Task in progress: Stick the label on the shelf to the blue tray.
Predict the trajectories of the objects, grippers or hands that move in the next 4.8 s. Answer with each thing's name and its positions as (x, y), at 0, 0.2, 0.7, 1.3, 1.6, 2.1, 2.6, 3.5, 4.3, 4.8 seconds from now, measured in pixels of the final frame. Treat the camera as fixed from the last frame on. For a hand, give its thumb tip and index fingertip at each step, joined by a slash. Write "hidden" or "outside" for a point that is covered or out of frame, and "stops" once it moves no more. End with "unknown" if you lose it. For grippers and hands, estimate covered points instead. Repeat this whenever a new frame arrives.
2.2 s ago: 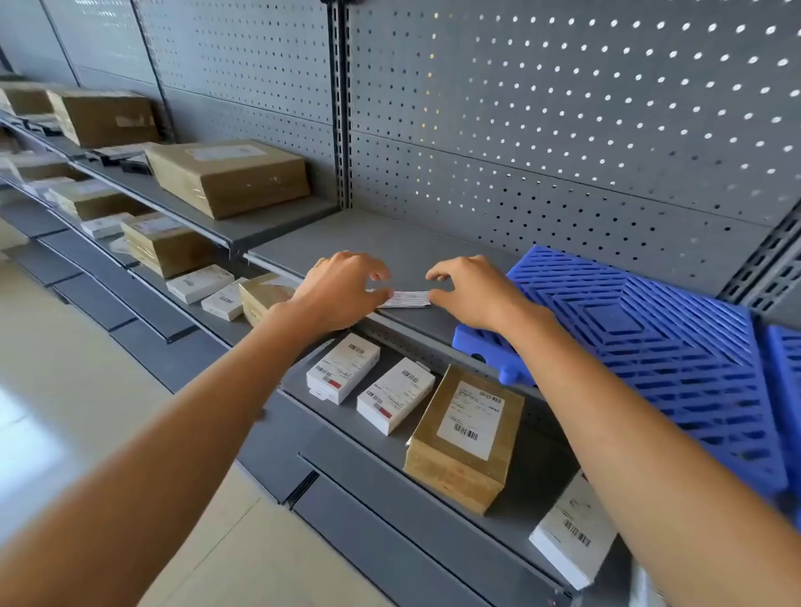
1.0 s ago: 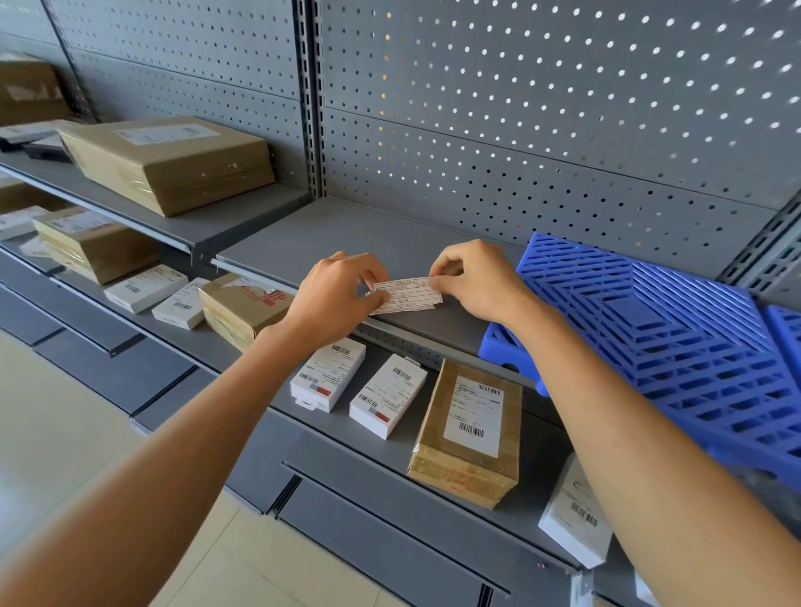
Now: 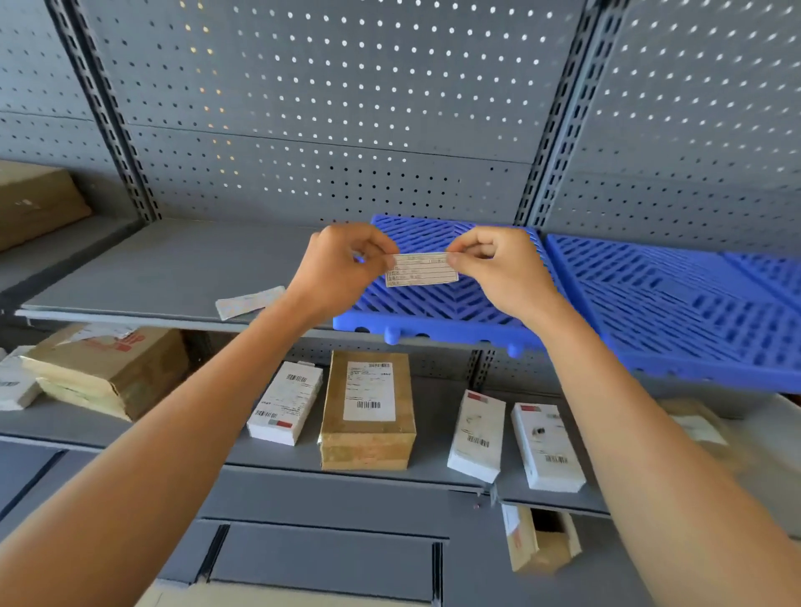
white paper label: (421, 269) (457, 281) (464, 306) stops
white paper label: (250, 302) (250, 302) (250, 302) (250, 302) (250, 302) (250, 302) (250, 302) (252, 291) (252, 282) (286, 266)
left hand: (390, 260)/(393, 257) (427, 268)/(431, 266) (435, 292)/(439, 290) (428, 297)/(432, 297) (423, 286)/(430, 291) (349, 274)/(355, 275) (231, 281)/(241, 279) (238, 299)/(234, 284) (218, 277)/(221, 275) (252, 256)/(256, 254)
right hand: (450, 254)/(447, 255) (487, 267)/(484, 267) (492, 296)/(490, 296) (491, 297)/(483, 304) (490, 289)/(481, 294) (406, 269)/(400, 261) (282, 283)/(280, 271) (262, 300)/(267, 282) (277, 268)/(266, 268) (320, 249)/(307, 247)

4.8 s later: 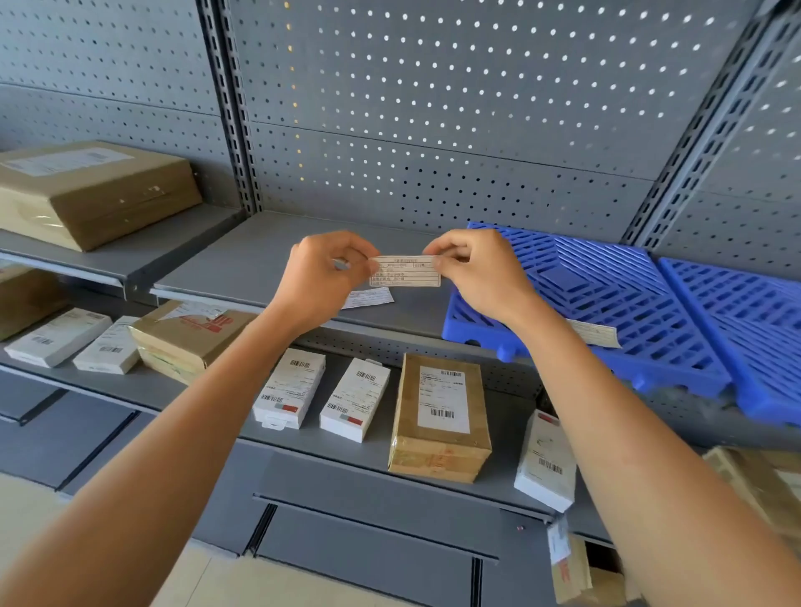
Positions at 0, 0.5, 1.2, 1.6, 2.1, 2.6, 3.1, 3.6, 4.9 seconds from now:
white paper label: (404, 272) (600, 284) outside outside outside outside outside outside hidden
left hand: (373, 259)/(377, 258) (553, 263)/(554, 262) outside outside outside outside outside outside (404, 351)/(397, 331)
right hand: (438, 257)/(425, 254) (638, 273)/(621, 267) outside outside outside outside outside outside (465, 341)/(447, 327)

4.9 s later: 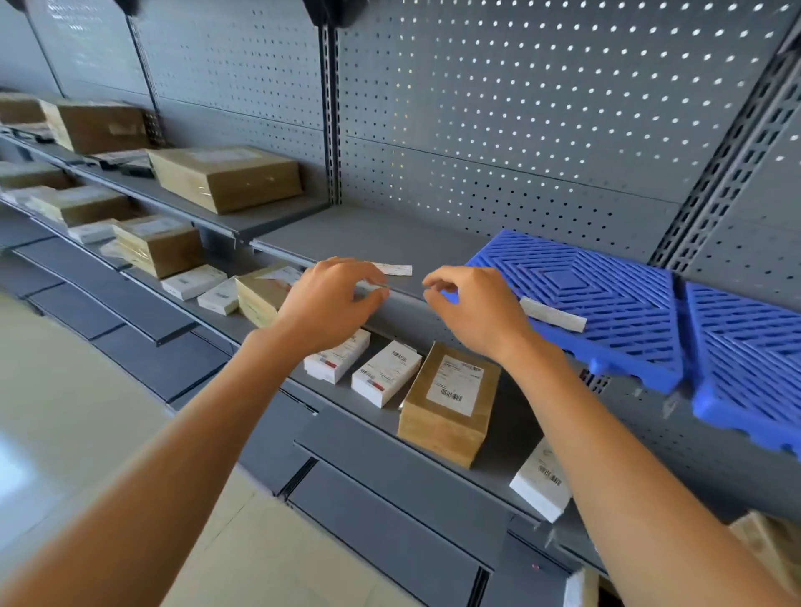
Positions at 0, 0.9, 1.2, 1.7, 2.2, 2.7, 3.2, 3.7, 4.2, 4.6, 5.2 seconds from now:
white paper label: (392, 269) (392, 269) (390, 272) (389, 268) (388, 263) (405, 245) (487, 260) (722, 370) outside outside outside
left hand: (384, 286)/(386, 276) (369, 254)/(370, 245) (371, 264)/(372, 252) (370, 264)/(370, 252) (364, 252)/(367, 249) (379, 231)/(383, 230) (461, 242)/(464, 240) (677, 332)/(683, 333) outside outside outside
right hand: (430, 288)/(424, 281) (399, 262)/(403, 248) (396, 267)/(401, 270) (401, 264)/(403, 256) (411, 256)/(405, 251) (433, 237)/(429, 233) (524, 260)/(516, 257) outside/(786, 382) outside outside outside

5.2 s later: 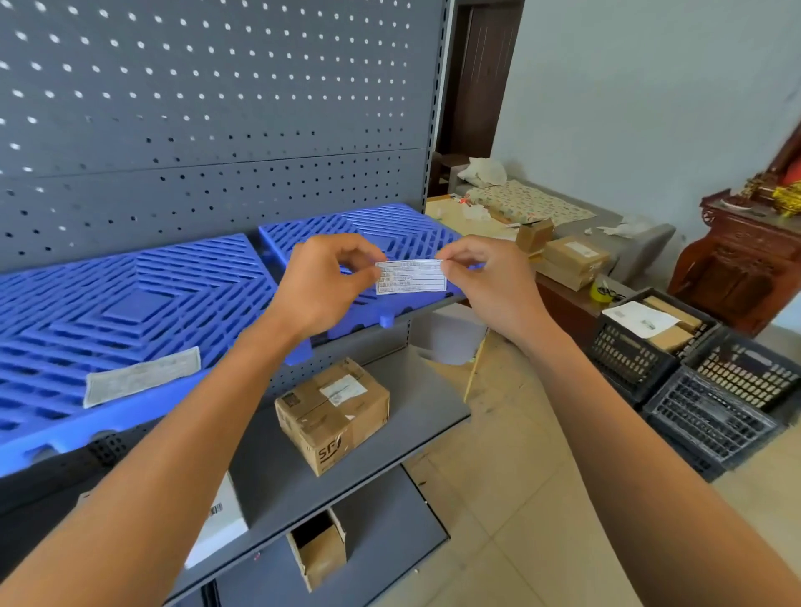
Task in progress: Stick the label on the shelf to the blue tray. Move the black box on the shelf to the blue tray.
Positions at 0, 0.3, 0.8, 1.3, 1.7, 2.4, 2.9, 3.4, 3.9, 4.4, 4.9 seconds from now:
white paper label: (411, 277) (406, 256) (428, 258) (431, 270) (431, 272) (429, 274) (429, 274) hidden hidden hidden hidden
left hand: (378, 270)/(383, 264) (373, 257)/(378, 248) (384, 263)/(388, 255) (384, 277)/(390, 270) (385, 281)/(389, 270) (366, 255)/(358, 254) (202, 312)/(168, 288) unknown
right hand: (448, 263)/(437, 259) (435, 244)/(426, 240) (434, 245)/(427, 244) (434, 261)/(425, 258) (434, 263)/(425, 258) (405, 244)/(394, 240) (250, 290)/(225, 270) outside unknown

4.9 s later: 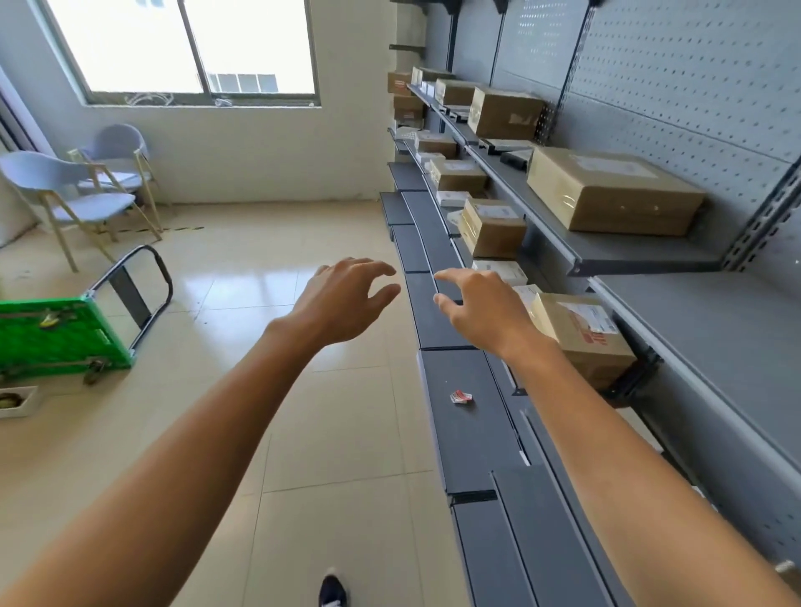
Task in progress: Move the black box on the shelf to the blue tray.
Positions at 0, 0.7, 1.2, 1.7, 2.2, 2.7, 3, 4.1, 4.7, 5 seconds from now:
flat black box with white label and green mark: (507, 146) (507, 146) (507, 146) (507, 146) (507, 146) (509, 142) (506, 143) (533, 115) (543, 177) (542, 236)
flat black box with white label: (517, 159) (517, 159) (517, 159) (517, 159) (517, 159) (526, 147) (523, 147) (549, 120) (536, 197) (512, 275)
left hand: (396, 284)/(393, 270) (371, 183)/(373, 179) (432, 147)/(433, 143) (473, 138)/(477, 131) (496, 144)/(505, 133) (496, 148)/(507, 141) (492, 149)/(504, 142) (508, 129)/(527, 120) (508, 196)/(538, 186) (502, 251)/(541, 245)
right hand: (436, 296)/(436, 272) (402, 190)/(406, 181) (455, 150)/(458, 144) (491, 142)/(499, 136) (500, 143)/(521, 142) (504, 153)/(518, 155) (502, 156)/(516, 155) (525, 135)/(546, 128) (498, 216)/(529, 216) (468, 290)/(499, 297)

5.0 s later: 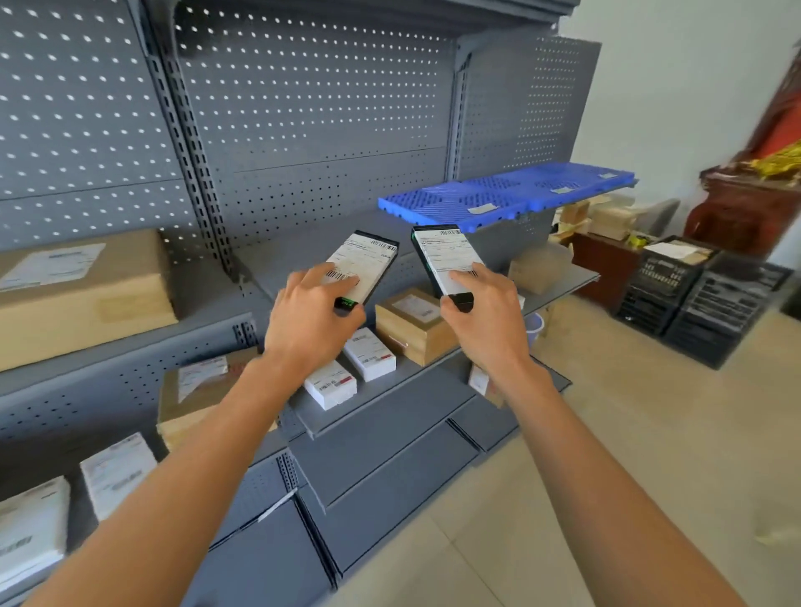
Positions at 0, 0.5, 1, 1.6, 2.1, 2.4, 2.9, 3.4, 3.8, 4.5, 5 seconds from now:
flat black box with white label and green mark: (360, 267) (456, 244) (470, 209) (451, 191) (434, 190) (432, 193) (432, 194) (429, 198) (429, 198) (429, 198) hidden
flat black box with white label: (448, 262) (530, 251) (535, 219) (503, 191) (475, 188) (469, 193) (468, 193) (471, 193) (471, 193) (471, 193) hidden
left hand: (356, 306)/(353, 276) (453, 270)/(450, 247) (468, 229)/(465, 212) (459, 205)/(452, 192) (444, 199)/(436, 190) (443, 202)/(434, 194) (448, 200)/(432, 192) (455, 200)/(446, 195) (436, 212)/(423, 208) (346, 273)/(328, 270) (157, 425)/(119, 419)
right hand: (449, 299)/(454, 278) (525, 276)/(535, 258) (527, 236)/(538, 222) (508, 202)/(509, 195) (483, 191)/(481, 193) (478, 198)/(478, 194) (476, 197)/(477, 191) (482, 194)/(477, 189) (460, 202)/(455, 204) (367, 256)/(352, 245) (205, 378)/(174, 362)

